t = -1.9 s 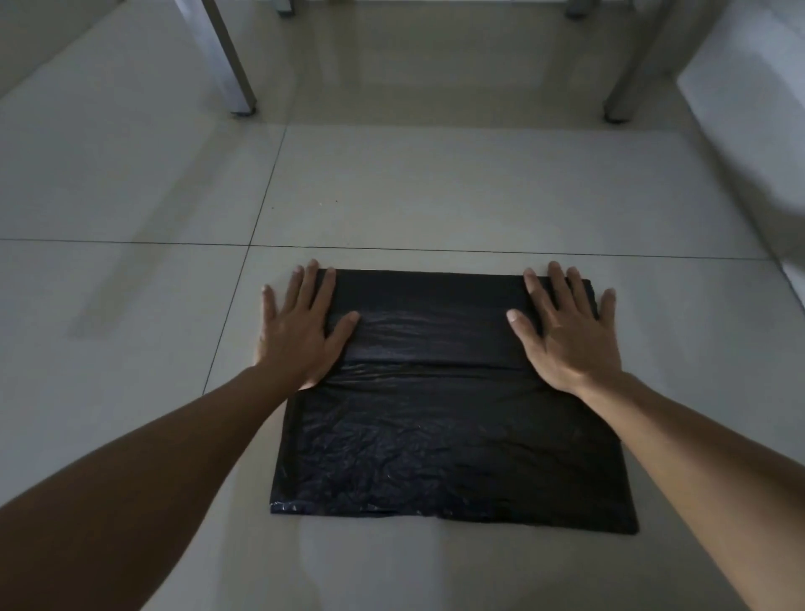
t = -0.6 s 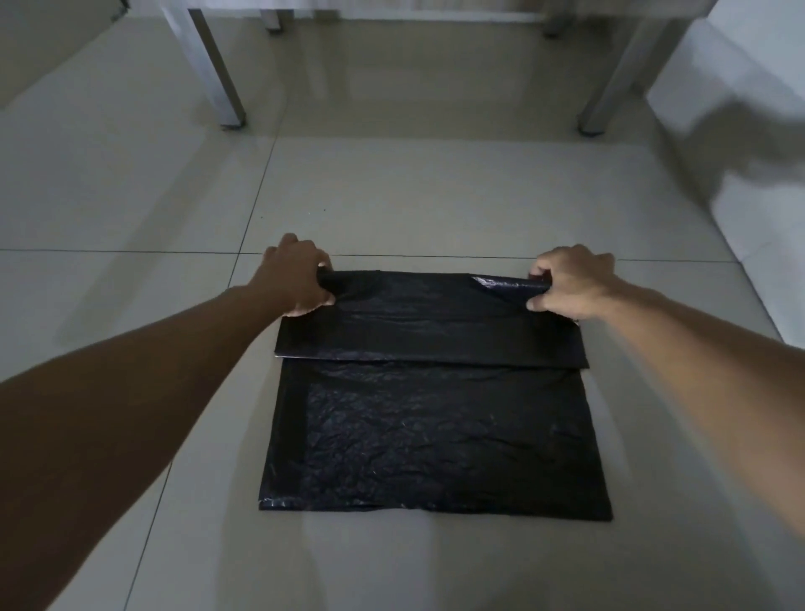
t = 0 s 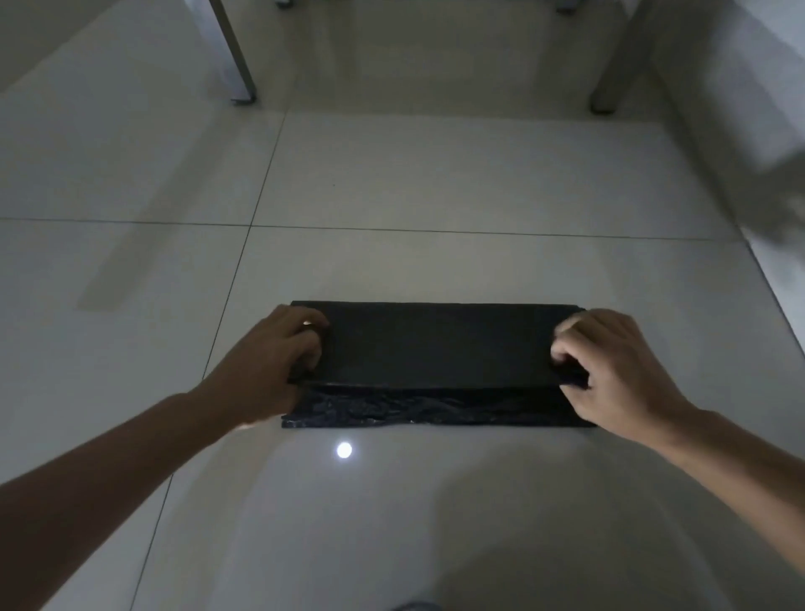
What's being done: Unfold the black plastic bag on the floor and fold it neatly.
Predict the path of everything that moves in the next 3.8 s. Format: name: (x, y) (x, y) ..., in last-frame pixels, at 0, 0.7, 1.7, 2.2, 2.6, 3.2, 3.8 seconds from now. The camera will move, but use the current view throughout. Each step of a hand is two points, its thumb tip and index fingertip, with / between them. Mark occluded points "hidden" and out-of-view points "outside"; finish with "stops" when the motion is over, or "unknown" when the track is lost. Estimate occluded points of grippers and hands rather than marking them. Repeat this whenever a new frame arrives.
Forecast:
black plastic bag: (438, 359) (430, 372) (440, 375) (441, 380) (444, 358) (440, 341) (418, 65)
left hand: (310, 400)/(307, 375) (415, 340)/(400, 295) (391, 369)/(363, 313) (338, 352)/(323, 323) (322, 334)/(292, 302) (315, 321)/(309, 306) (261, 63)/(267, 62)
right hand: (581, 387)/(567, 365) (436, 346)/(445, 311) (491, 353)/(511, 306) (539, 353)/(550, 332) (544, 340)/(576, 298) (559, 323)/(566, 307) (582, 19)/(568, 26)

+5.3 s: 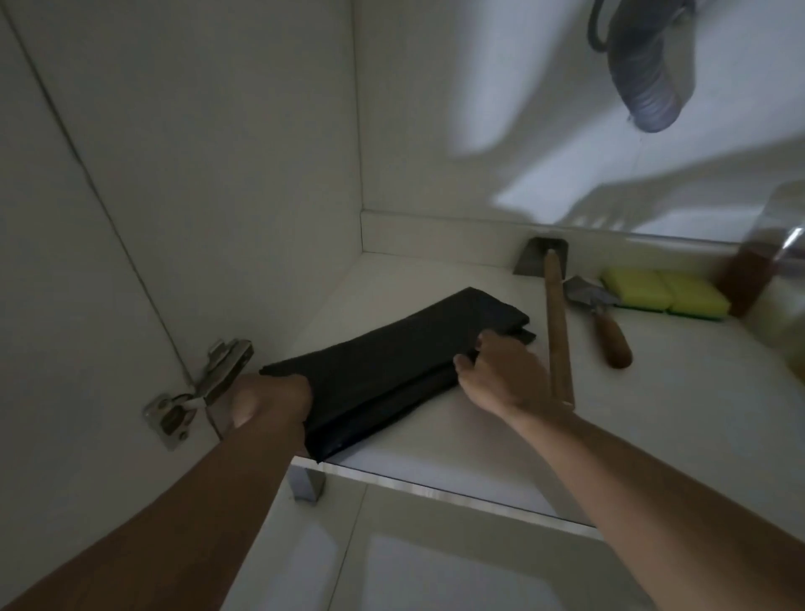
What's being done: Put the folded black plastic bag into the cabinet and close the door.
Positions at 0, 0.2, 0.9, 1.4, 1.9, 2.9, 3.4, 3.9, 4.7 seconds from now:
black plastic bag: (392, 367) (390, 353) (364, 321) (360, 316) (372, 304) stops
right hand: (458, 352)/(474, 347) (408, 348)/(434, 338) (387, 321)/(399, 320) (384, 314)/(396, 308) (456, 327)/(475, 329) unknown

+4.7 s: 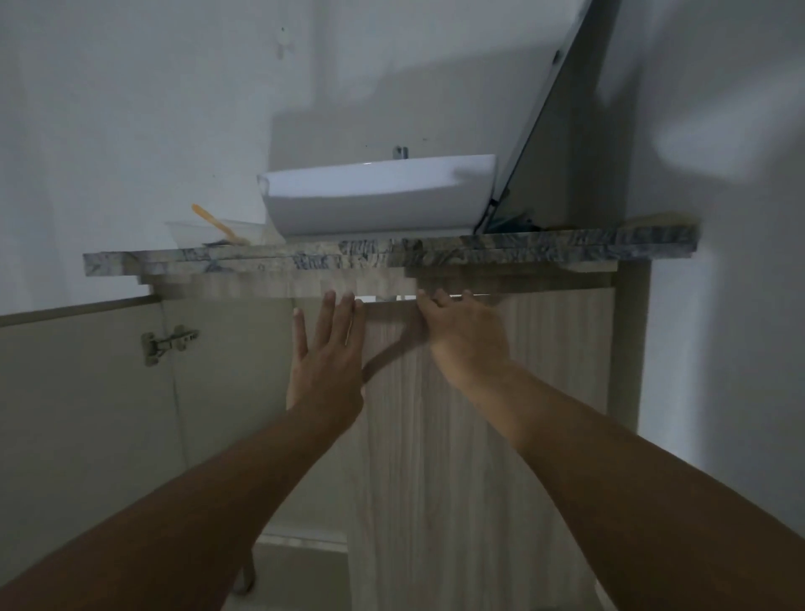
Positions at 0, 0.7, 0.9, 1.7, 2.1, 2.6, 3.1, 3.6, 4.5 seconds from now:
light wood cabinet door: (478, 460) (480, 428) (479, 428) (375, 364) stops
light wood cabinet door: (82, 435) (82, 435) (82, 435) (82, 435) (35, 507) (47, 507) (117, 518) (209, 493) (275, 446)
left hand: (367, 372)/(352, 296) (381, 353)/(366, 285) (377, 357)/(367, 287) (20, 401)/(24, 333) outside outside outside/(13, 332) (133, 333)/(145, 308) (283, 400)/(278, 319)
right hand: (434, 327)/(424, 288) (433, 314)/(431, 296) (434, 318)/(430, 296) (211, 351)/(199, 307) (30, 371)/(31, 320) outside outside (109, 360)/(131, 359) (339, 347)/(313, 302)

